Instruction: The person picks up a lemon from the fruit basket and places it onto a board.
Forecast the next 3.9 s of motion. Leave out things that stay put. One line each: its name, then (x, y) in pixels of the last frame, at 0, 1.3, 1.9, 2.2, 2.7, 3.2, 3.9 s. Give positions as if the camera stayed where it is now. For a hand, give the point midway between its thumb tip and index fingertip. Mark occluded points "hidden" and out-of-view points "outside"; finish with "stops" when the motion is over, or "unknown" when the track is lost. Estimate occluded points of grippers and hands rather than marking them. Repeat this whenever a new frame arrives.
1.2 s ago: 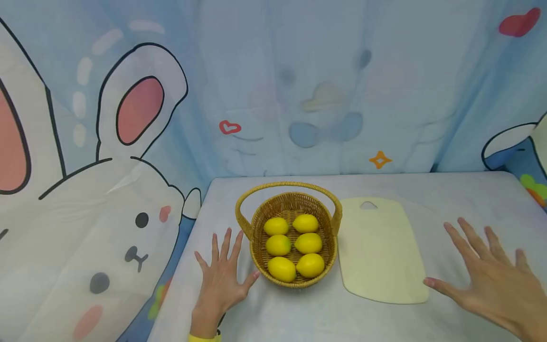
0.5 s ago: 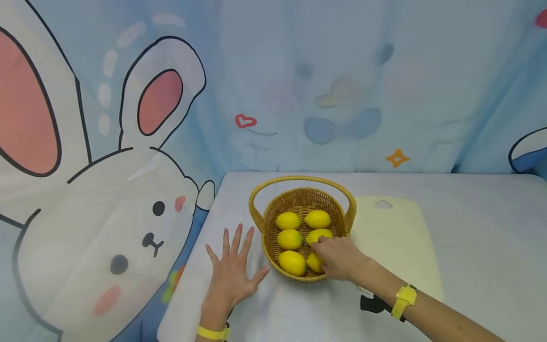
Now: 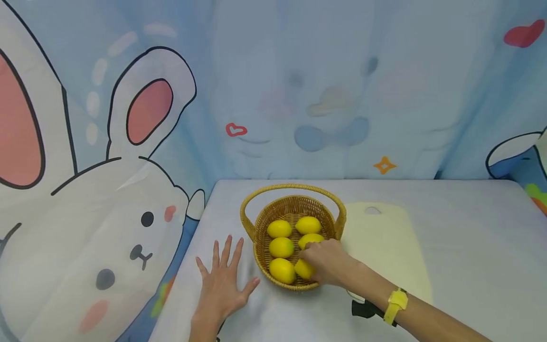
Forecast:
yellow lemon: (306, 269) (358, 223) stops
right hand: (323, 265) (369, 222) (367, 221) (367, 222) (371, 217) (333, 248) (322, 238)

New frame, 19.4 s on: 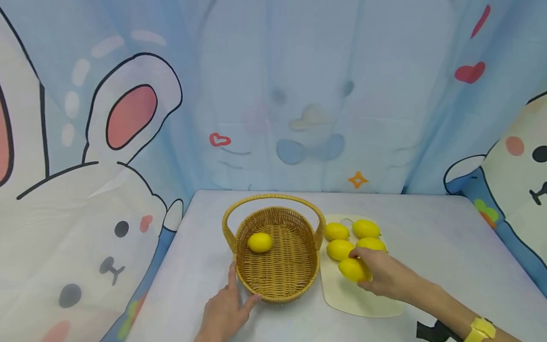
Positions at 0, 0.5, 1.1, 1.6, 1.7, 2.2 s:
yellow lemon: (354, 270) (345, 274) (342, 272) (342, 272) (342, 271) hidden
right hand: (365, 269) (356, 272) (354, 269) (354, 269) (354, 269) (313, 255)

